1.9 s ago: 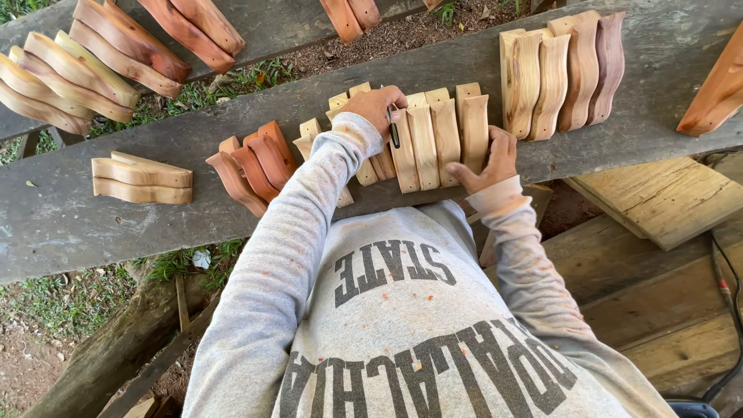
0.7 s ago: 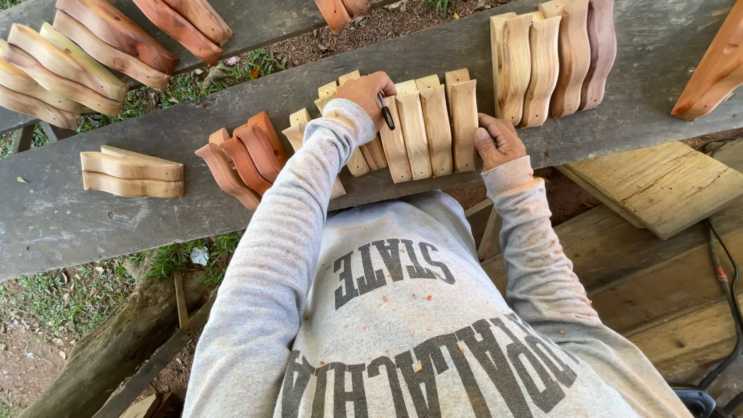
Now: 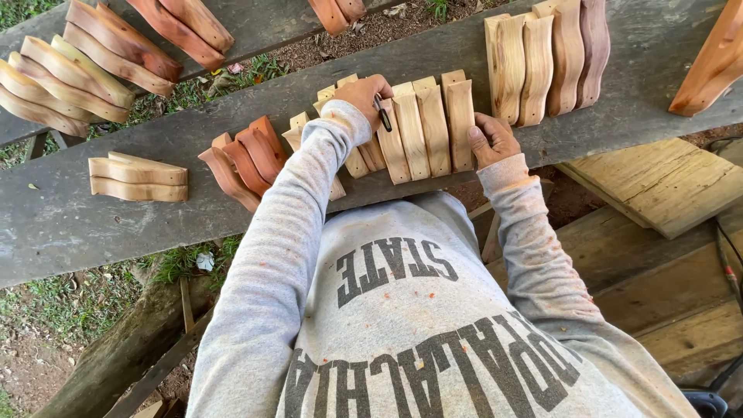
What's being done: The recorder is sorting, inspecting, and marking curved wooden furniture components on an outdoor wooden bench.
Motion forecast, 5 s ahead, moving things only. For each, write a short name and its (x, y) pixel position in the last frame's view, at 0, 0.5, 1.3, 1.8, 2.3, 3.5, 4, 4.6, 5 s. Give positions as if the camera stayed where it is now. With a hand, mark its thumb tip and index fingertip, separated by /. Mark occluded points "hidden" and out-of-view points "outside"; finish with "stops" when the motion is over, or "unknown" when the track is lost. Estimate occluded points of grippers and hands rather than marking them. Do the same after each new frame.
black and clear ballpoint pen: (383, 115) (375, 109) (405, 116) (407, 121) (392, 191) (412, 240) (406, 242) (271, 264) (205, 324)
tan curved wooden handle: (392, 143) (402, 154) (420, 129) (435, 146) (456, 94) (423, 81) (420, 87) (361, 61) (242, 41)
pale curved wooden handle: (459, 121) (491, 115) (448, 116) (469, 122) (499, 106) (477, 88) (470, 95) (397, 36) (262, 14)
left hand: (382, 107)/(384, 102) (398, 105)/(399, 95) (421, 97)/(426, 84) (450, 103)/(434, 63) (428, 150)/(420, 137) (455, 178)/(452, 191) (441, 183)/(441, 193) (289, 229)/(283, 230) (217, 287)/(212, 288)
right hand: (471, 130)/(473, 117) (505, 130)/(499, 118) (398, 172)/(456, 114) (441, 165)/(470, 99) (515, 119)/(468, 87) (486, 144)/(417, 118) (480, 147)/(425, 118) (401, 75)/(383, 31) (230, 55)/outside

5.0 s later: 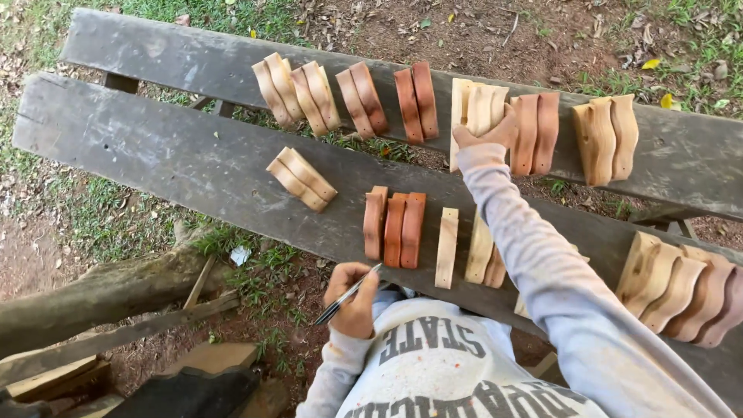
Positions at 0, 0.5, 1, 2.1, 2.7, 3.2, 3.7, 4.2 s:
black and clear ballpoint pen: (347, 295) (327, 260) (477, 265) (609, 283) (633, 298) (630, 300) stops
pair of cream wooden handles: hidden (569, 256) (590, 257) (700, 254) (699, 249) (703, 247) stops
left hand: (374, 273)/(370, 271) (355, 247)/(353, 244) (512, 262)/(510, 257) (663, 255)/(667, 266) (698, 283)/(694, 286) (697, 288)/(692, 291) stops
right hand: (459, 125)/(504, 100) (445, 156)/(497, 132) (543, 268)/(620, 265) outside/(654, 228) (741, 295)/(654, 226) outside/(656, 225) outside/(657, 223) outside/(658, 224)

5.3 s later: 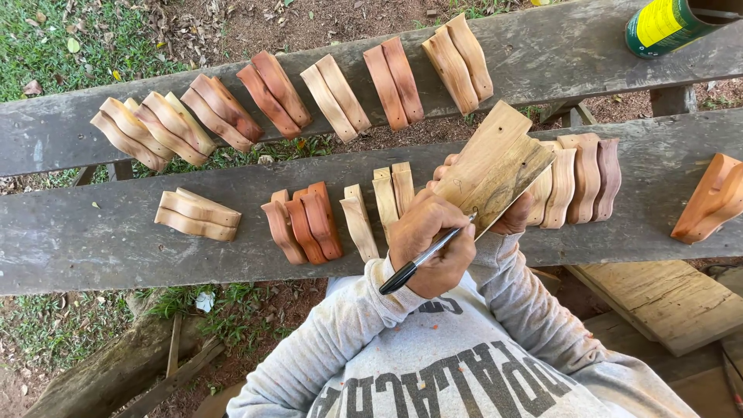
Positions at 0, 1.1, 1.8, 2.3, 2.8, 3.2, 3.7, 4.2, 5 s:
black and clear ballpoint pen: (426, 254) (423, 254) (409, 238) stops
pair of cream wooden handles: (490, 171) (491, 173) (492, 185) stops
left hand: (472, 221)/(466, 225) (469, 220)/(463, 224) (450, 204)/(443, 205) (452, 202)/(448, 205) (452, 204)/(449, 209) (455, 206)/(452, 211) (455, 208)/(451, 213) (449, 202)/(448, 206) (456, 208)/(452, 212)

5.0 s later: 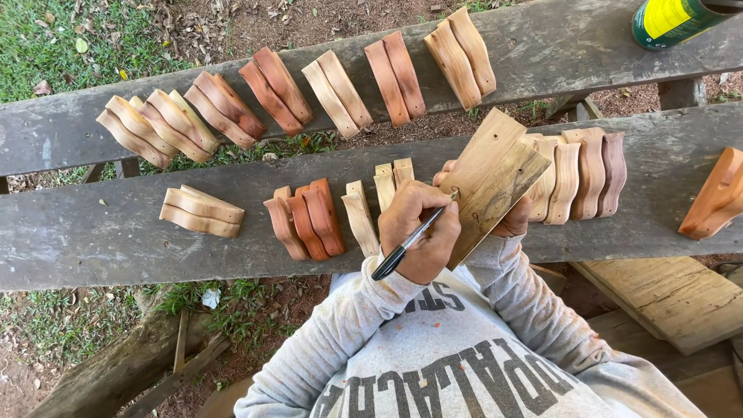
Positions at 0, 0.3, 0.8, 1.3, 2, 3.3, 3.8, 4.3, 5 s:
black and clear ballpoint pen: (412, 238) (411, 245) (428, 254) (433, 257) (412, 242) (371, 262) (263, 327) (193, 376) (221, 374)
pair of cream wooden handles: (489, 182) (487, 182) (491, 171) (489, 168) (488, 180) (460, 176) (264, 156) (170, 271) (191, 237)
pair of tan wooden handles: (202, 211) (202, 211) (202, 211) (202, 211) (202, 211) (202, 211) (202, 211) (202, 211) (187, 205)
left hand: (453, 205)/(449, 209) (452, 204)/(449, 209) (471, 223)/(465, 226) (477, 226)/(471, 229) (453, 212)/(449, 211) (411, 231)/(382, 211) (271, 294)/(263, 295) (213, 344)/(212, 345) (221, 348)/(221, 349)
right hand: (534, 207)/(462, 169) (529, 205)/(459, 164) (535, 201)/(468, 161) (533, 198)/(464, 160) (540, 202)/(464, 159) (498, 189)/(454, 157) (263, 194)/(240, 139) (175, 248)/(143, 212) (171, 240)/(161, 208)

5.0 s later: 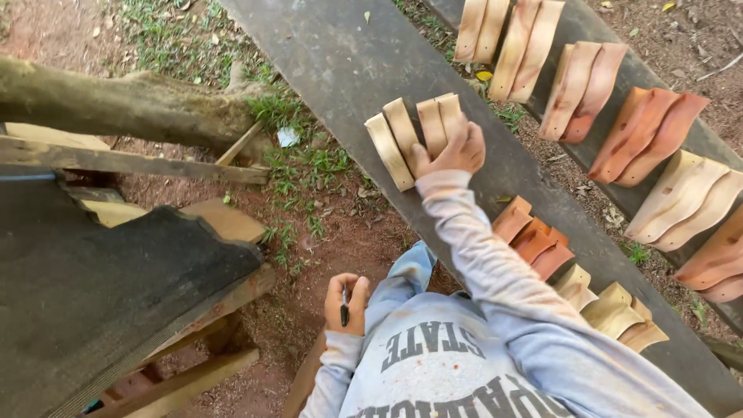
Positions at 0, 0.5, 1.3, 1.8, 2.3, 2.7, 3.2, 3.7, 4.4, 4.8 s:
black and clear ballpoint pen: (344, 307) (348, 302) (367, 297) (473, 305) (483, 299) (482, 265) (493, 266) (541, 297) (534, 283) (549, 292)
pair of tan wooden handles: (442, 124) (490, 134) (458, 119) (497, 157) stops
left hand: (363, 285)/(357, 282) (368, 280)/(364, 279) (396, 275)/(392, 273) (503, 288)/(501, 286) (507, 294)/(492, 276) (505, 261)/(500, 248) (515, 264)/(510, 249) (561, 298)/(556, 272) (545, 280)/(540, 267) (568, 296)/(554, 271)
right hand: (413, 148)/(453, 123) (526, 138)/(491, 117) (437, 162)/(472, 122) (565, 391)/(565, 381) (606, 384)/(638, 374) (623, 380)/(638, 379) (614, 383)/(625, 382) (600, 387)/(616, 383) (620, 358)/(653, 343) (617, 352)/(652, 339)

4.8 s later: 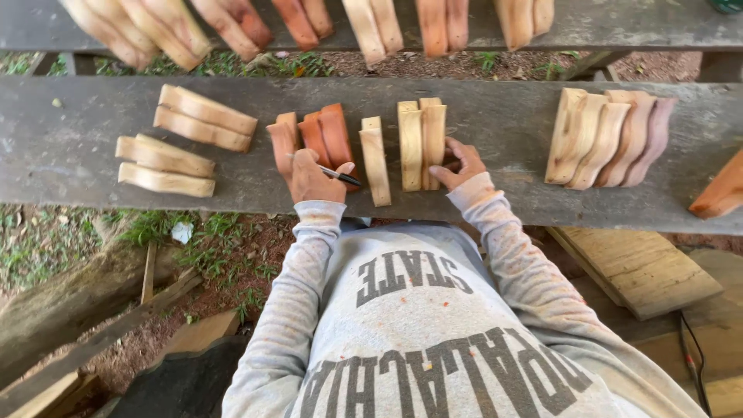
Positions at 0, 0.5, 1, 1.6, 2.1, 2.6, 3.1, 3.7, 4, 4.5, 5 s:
black and clear ballpoint pen: (332, 173) (331, 161) (338, 158) (333, 159) (318, 161) (315, 161) (314, 163) (334, 157) (338, 160) (326, 157) (362, 183)
three light wooden handles: (598, 138) (598, 138) (598, 138) (598, 138) (598, 138) (598, 138) (598, 138) (605, 134) (589, 120) (471, 134) (469, 135)
left hand: (350, 163)/(317, 155) (360, 158)/(321, 150) (366, 152)/(331, 143) (359, 153)/(327, 146) (345, 153)/(310, 145) (338, 153)/(308, 147) (326, 155)/(303, 140) (347, 134)/(325, 122) (359, 152)/(324, 151) (350, 155)/(314, 148) (369, 155)/(354, 157)
right hand: (432, 168)/(448, 137) (427, 167)/(441, 136) (439, 173)/(449, 138) (451, 194)/(461, 174) (552, 196)/(620, 196) (578, 190)/(628, 190) (592, 190)/(638, 185) (553, 174)/(643, 146) (541, 154)/(632, 125) (439, 180)/(505, 131) (505, 121)/(512, 99)

